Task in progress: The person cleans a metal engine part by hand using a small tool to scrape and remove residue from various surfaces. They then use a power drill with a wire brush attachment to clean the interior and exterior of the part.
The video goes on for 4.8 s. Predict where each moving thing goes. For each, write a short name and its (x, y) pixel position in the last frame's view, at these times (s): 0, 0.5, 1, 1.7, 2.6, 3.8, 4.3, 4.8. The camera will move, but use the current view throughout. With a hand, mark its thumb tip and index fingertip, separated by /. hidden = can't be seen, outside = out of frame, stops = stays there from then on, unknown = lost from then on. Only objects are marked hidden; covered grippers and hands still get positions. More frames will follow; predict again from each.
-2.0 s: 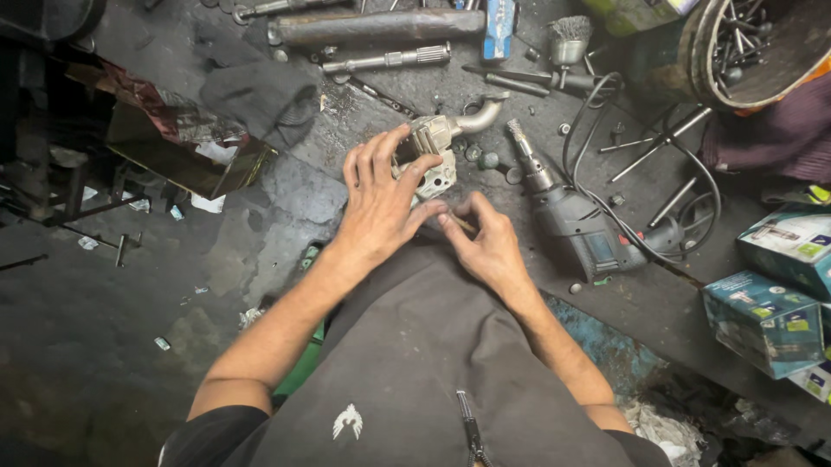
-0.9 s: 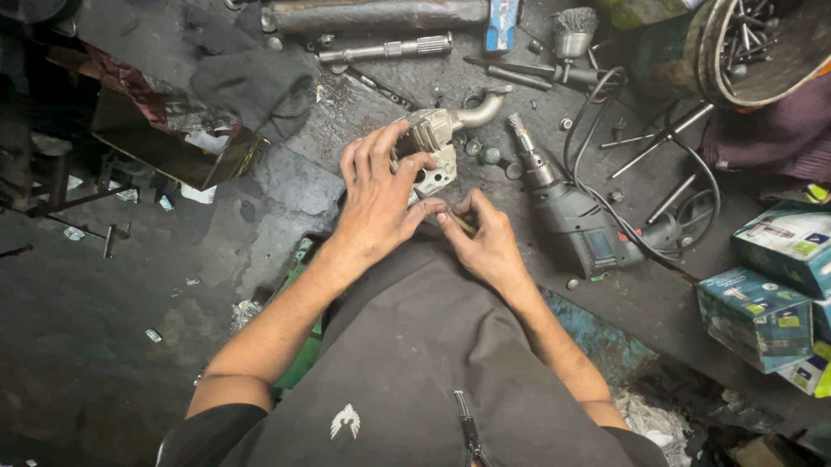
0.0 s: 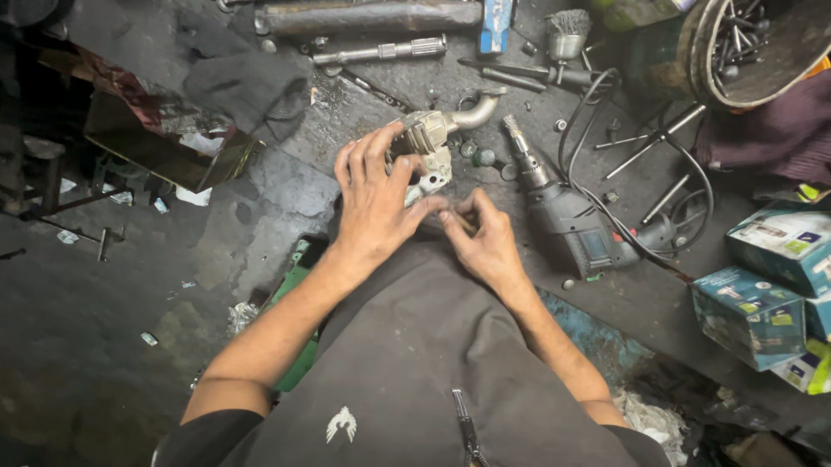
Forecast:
metal cylinder head with curved pipe: (418, 152) (415, 155) (415, 155) (412, 155) (412, 154) (408, 157) (406, 156) (401, 163)
small thin metal scraper: (461, 219) (458, 216) (467, 199) (458, 204) (464, 208) (439, 211) (435, 211) (438, 193)
left hand: (445, 200)/(420, 167) (439, 203)/(410, 165) (443, 185)/(405, 158) (436, 190)/(408, 166) (441, 191)/(406, 179) (413, 202)/(380, 128) (414, 195)/(393, 123) (396, 197)/(378, 129)
right hand: (448, 213)/(466, 214) (441, 214)/(458, 212) (449, 199)/(469, 198) (442, 203)/(461, 200) (447, 203)/(465, 207) (421, 211)/(436, 207) (417, 205)/(430, 206) (436, 194)/(441, 194)

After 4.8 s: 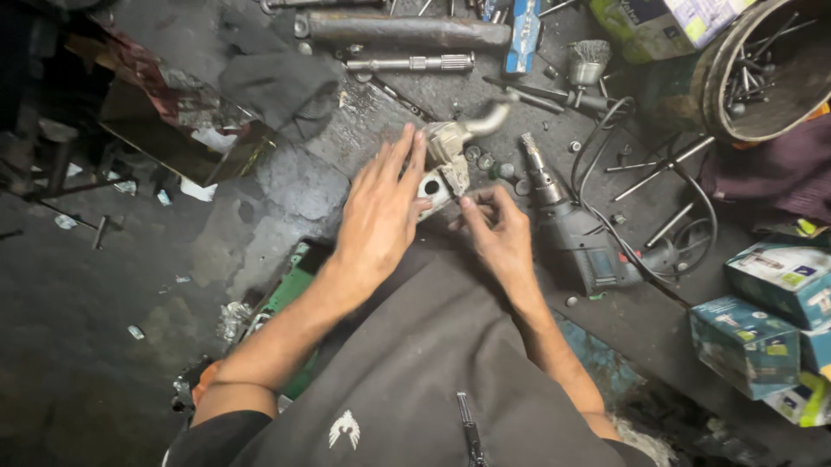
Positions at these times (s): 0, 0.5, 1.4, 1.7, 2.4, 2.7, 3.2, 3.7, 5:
small thin metal scraper: (464, 201) (457, 229) (464, 225) (466, 220) (478, 211) (471, 212) (487, 180) (487, 211) (470, 212)
left hand: (425, 200)/(416, 131) (439, 214)/(429, 127) (442, 205)/(444, 129) (446, 200)/(440, 134) (464, 186)/(441, 139) (457, 192)/(440, 141) (438, 149)/(440, 129) stops
right hand: (462, 201)/(466, 202) (441, 220)/(449, 215) (449, 219)/(456, 217) (452, 212)/(460, 210) (462, 203)/(477, 205) (457, 205)/(469, 210) (475, 195)/(486, 187) (479, 213)/(488, 202) (484, 215)/(488, 211)

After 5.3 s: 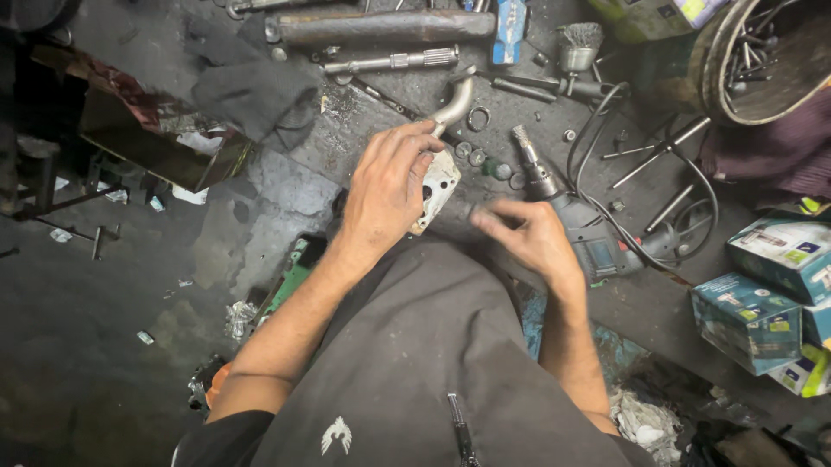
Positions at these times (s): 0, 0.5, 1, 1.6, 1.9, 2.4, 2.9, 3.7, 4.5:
small thin metal scraper: (478, 211) (500, 166) (456, 202) (452, 198) (454, 202) (457, 198) (444, 203) (460, 184) (444, 210)
right hand: (477, 216)/(485, 205) (505, 188)/(509, 180) (459, 207)/(464, 193) (455, 205)/(462, 193) (455, 204)/(463, 196) (455, 203)/(462, 194) (450, 201)/(456, 198) (459, 195)/(465, 191) (443, 221)/(454, 211)

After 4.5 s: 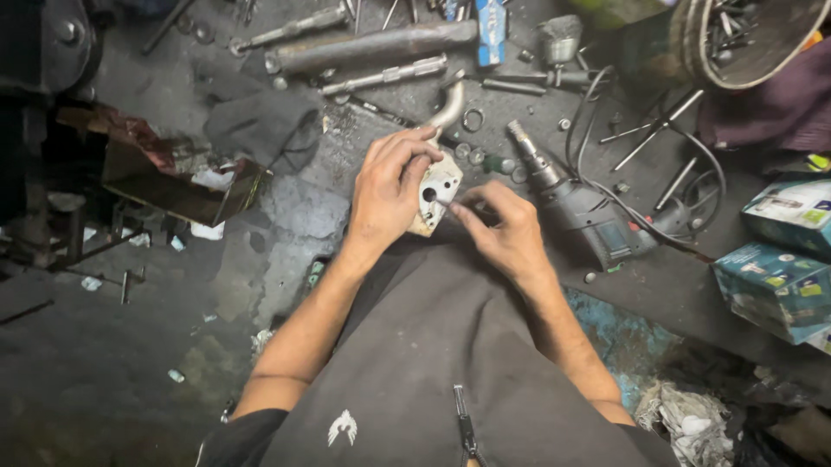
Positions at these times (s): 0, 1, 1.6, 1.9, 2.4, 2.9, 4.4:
small thin metal scraper: (451, 205) (443, 215) (440, 201) (438, 217) (436, 214) (443, 223) (451, 211)
right hand: (451, 216)/(460, 205) (442, 219)/(444, 205) (441, 215)/(448, 197) (439, 211)/(443, 198) (435, 215)/(438, 200) (446, 229)/(446, 213) (446, 222)/(450, 207)

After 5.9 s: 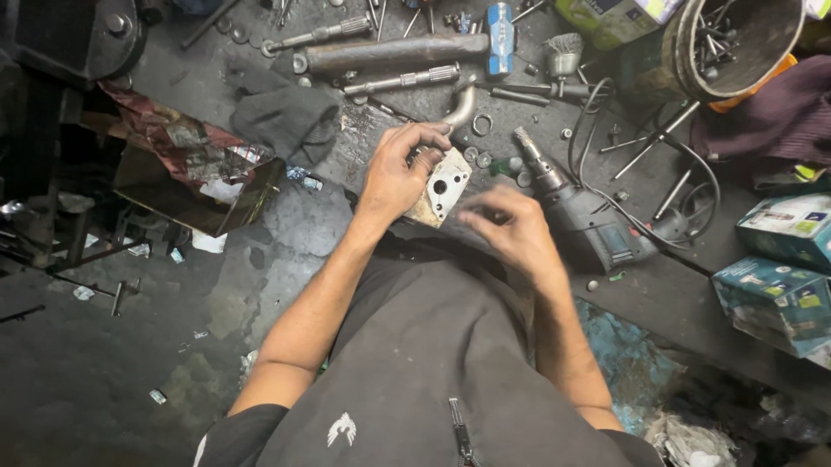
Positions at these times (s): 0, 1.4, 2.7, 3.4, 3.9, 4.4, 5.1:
small thin metal scraper: (465, 210) (444, 199) (445, 191) (448, 187) (458, 174) (458, 175) (457, 185)
right hand: (461, 216)/(467, 202) (444, 206)/(450, 195) (443, 198)/(448, 182) (443, 201)/(449, 185) (449, 192)/(456, 180) (456, 182)/(468, 174) (452, 187)/(463, 181)

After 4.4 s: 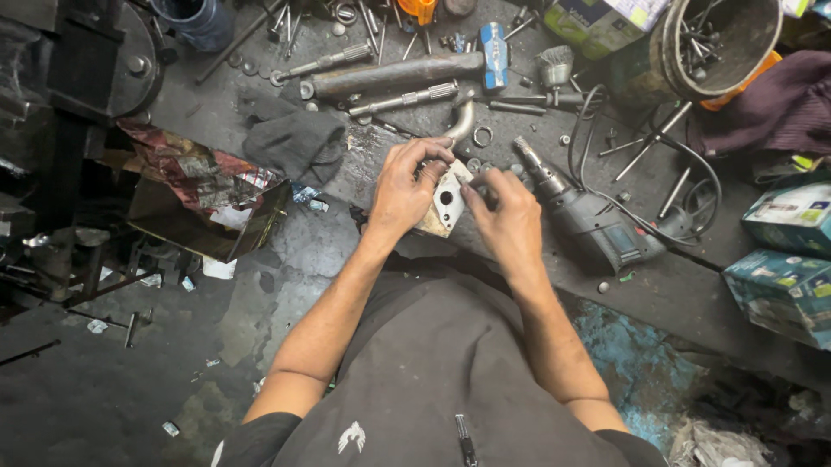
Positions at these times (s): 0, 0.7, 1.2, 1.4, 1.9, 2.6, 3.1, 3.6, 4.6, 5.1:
metal cylinder head with curved pipe: (440, 189) (441, 189) (447, 192) (450, 193) (430, 190) (418, 221) (443, 180) (444, 163) (448, 156) (448, 131)
small thin metal scraper: (465, 184) (465, 193) (457, 218) (502, 190) (542, 229) (566, 221) (518, 231) (513, 213) (502, 172) (517, 144)
left hand: (444, 165)/(447, 157) (439, 163)/(447, 159) (449, 171)/(446, 146) (454, 190)/(438, 146) (412, 173)/(393, 162) (425, 183)/(437, 158) (505, 161)/(515, 138) (473, 201)/(411, 138) (487, 174)/(453, 116) (491, 142)/(460, 117)
right hand: (463, 191)/(475, 182) (460, 196)/(470, 189) (452, 224)/(459, 212) (491, 204)/(500, 194) (530, 221)/(535, 217) (540, 225)/(560, 198) (504, 235)/(512, 218) (489, 238)/(499, 216) (496, 182)/(499, 166) (504, 150)/(512, 138)

